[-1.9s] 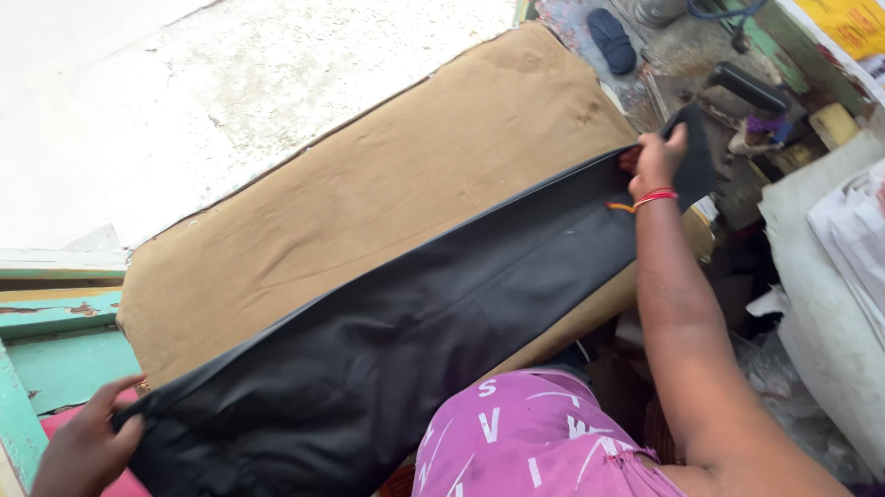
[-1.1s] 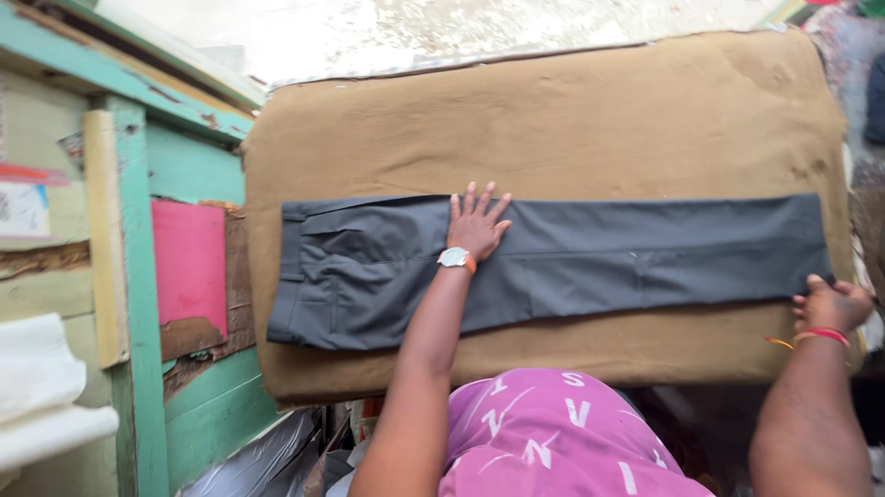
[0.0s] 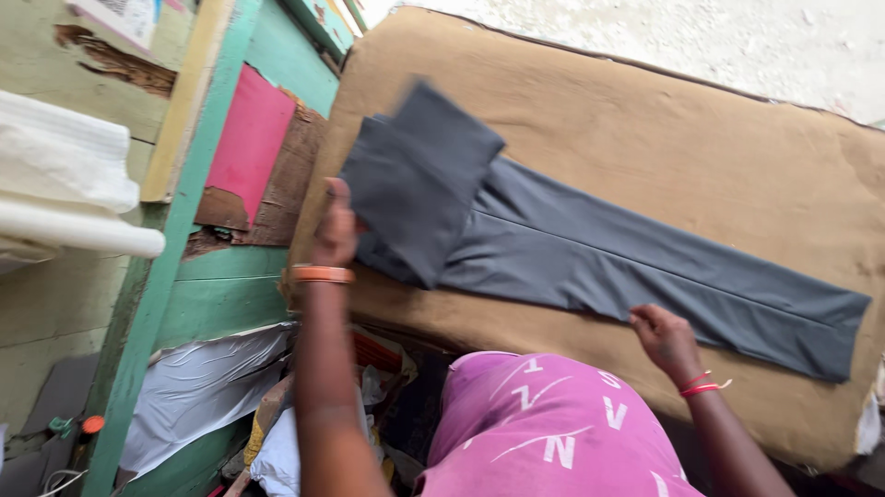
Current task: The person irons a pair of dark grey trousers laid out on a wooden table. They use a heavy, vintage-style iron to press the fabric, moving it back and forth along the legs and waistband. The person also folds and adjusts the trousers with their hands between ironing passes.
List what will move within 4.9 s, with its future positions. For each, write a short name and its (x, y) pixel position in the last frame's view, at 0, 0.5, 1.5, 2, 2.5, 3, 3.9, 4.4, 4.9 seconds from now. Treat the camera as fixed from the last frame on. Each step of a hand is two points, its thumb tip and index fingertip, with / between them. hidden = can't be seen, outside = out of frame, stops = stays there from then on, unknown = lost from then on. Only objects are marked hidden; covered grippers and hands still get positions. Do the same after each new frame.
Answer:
dark grey trousers: (567, 242) (573, 253) (546, 237) (547, 226) (551, 223) (550, 226) (555, 226) (564, 234) (565, 216)
left hand: (343, 191)/(370, 193) (337, 245)/(330, 233) (502, 283)/(515, 250) (511, 283)/(519, 242) (512, 282)/(519, 244) (512, 282)/(519, 244) (510, 280)/(519, 242) (513, 241)/(507, 204) (511, 208)/(507, 178)
right hand: (628, 318)/(631, 309) (603, 321)/(596, 313) (526, 161)/(526, 163) (494, 149)/(488, 152) (496, 148)/(495, 151) (501, 159)/(494, 161) (515, 136)/(516, 134) (669, 236)/(669, 233) (837, 308)/(872, 320)

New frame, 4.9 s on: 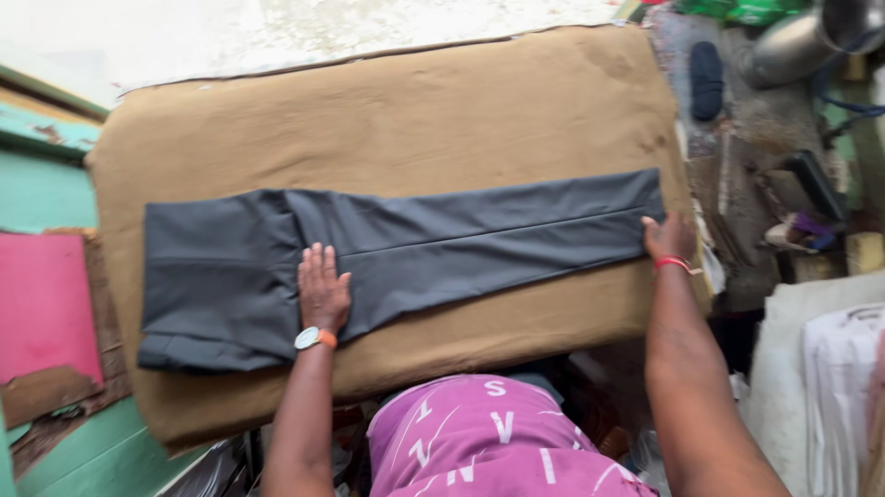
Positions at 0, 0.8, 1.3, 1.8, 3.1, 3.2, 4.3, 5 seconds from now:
dark grey trousers: (401, 251) (409, 259) (404, 257) (383, 260) (364, 263) (358, 265) (267, 246) (297, 262)
left hand: (348, 272)/(328, 247) (366, 270)/(336, 242) (455, 296)/(433, 264) (348, 367)/(321, 345) (170, 238)/(163, 234) (161, 247)/(154, 235) (221, 280)/(237, 264) (281, 259)/(295, 242)
right hand: (644, 213)/(671, 209) (677, 196)/(691, 198) (466, 284)/(469, 249) (395, 306)/(386, 267) (291, 248)/(301, 213) (286, 249)/(296, 209) (153, 303)/(129, 298) (142, 311)/(116, 306)

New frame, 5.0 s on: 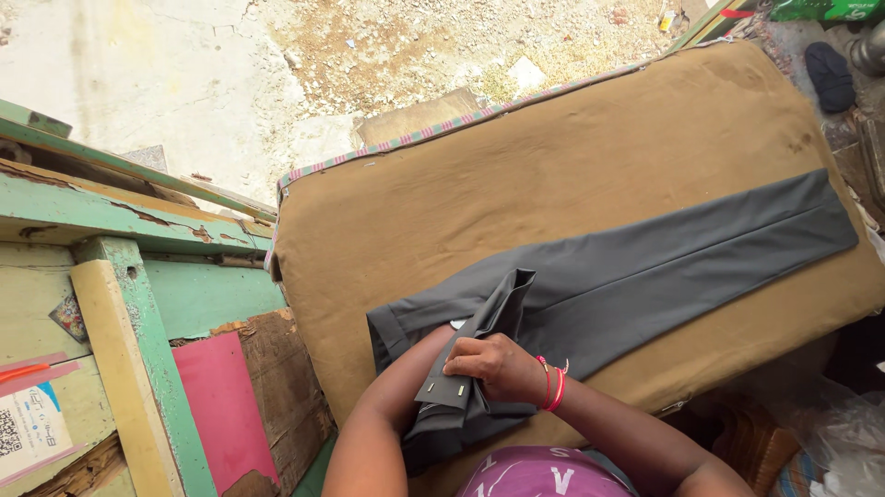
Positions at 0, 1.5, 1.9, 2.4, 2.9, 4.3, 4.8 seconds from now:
dark grey trousers: (595, 297) (596, 286) (592, 298) (638, 318) (671, 296) (698, 275) (711, 255)
left hand: (520, 293)/(525, 273) (397, 346)/(401, 342) (386, 303)/(374, 298) (375, 309)/(365, 292) (629, 346)/(627, 320) (591, 244)/(567, 215) (587, 246)/(570, 218)
right hand: (467, 372)/(449, 371) (456, 344)/(436, 341) (416, 314)/(394, 294) (547, 249)/(544, 242) (540, 242)/(539, 239) (786, 183)/(789, 179) (872, 181)/(884, 190)

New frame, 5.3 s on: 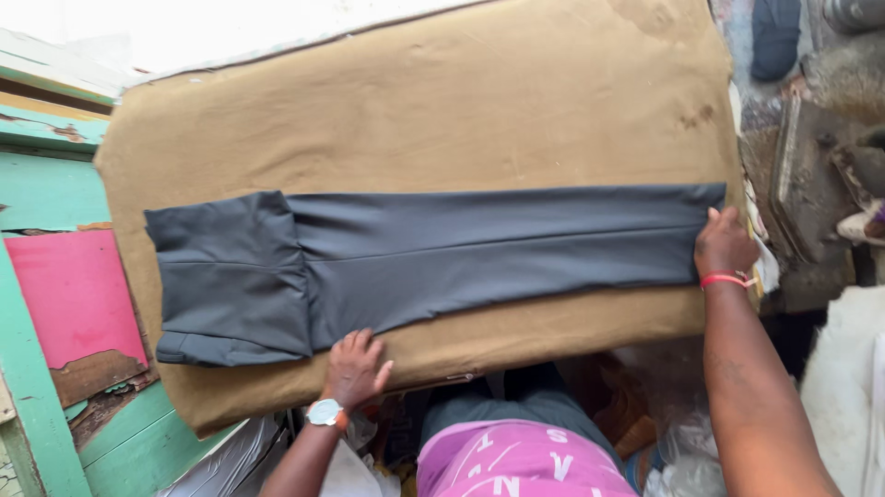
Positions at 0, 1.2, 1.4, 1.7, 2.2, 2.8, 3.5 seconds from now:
dark grey trousers: (415, 255) (429, 246) (424, 248) (419, 253) (390, 233) stops
left hand: (389, 359)/(381, 337) (304, 184)/(303, 186) (306, 181)/(298, 181) (384, 208)/(377, 188) (467, 269)/(454, 224) (522, 273)/(519, 228) (531, 262)/(512, 226)
right hand: (713, 212)/(724, 223) (687, 216)/(720, 184) (691, 213)/(722, 182) (648, 203)/(670, 173) (603, 217)/(629, 184) (506, 240)/(516, 207) (708, 153)/(733, 129)

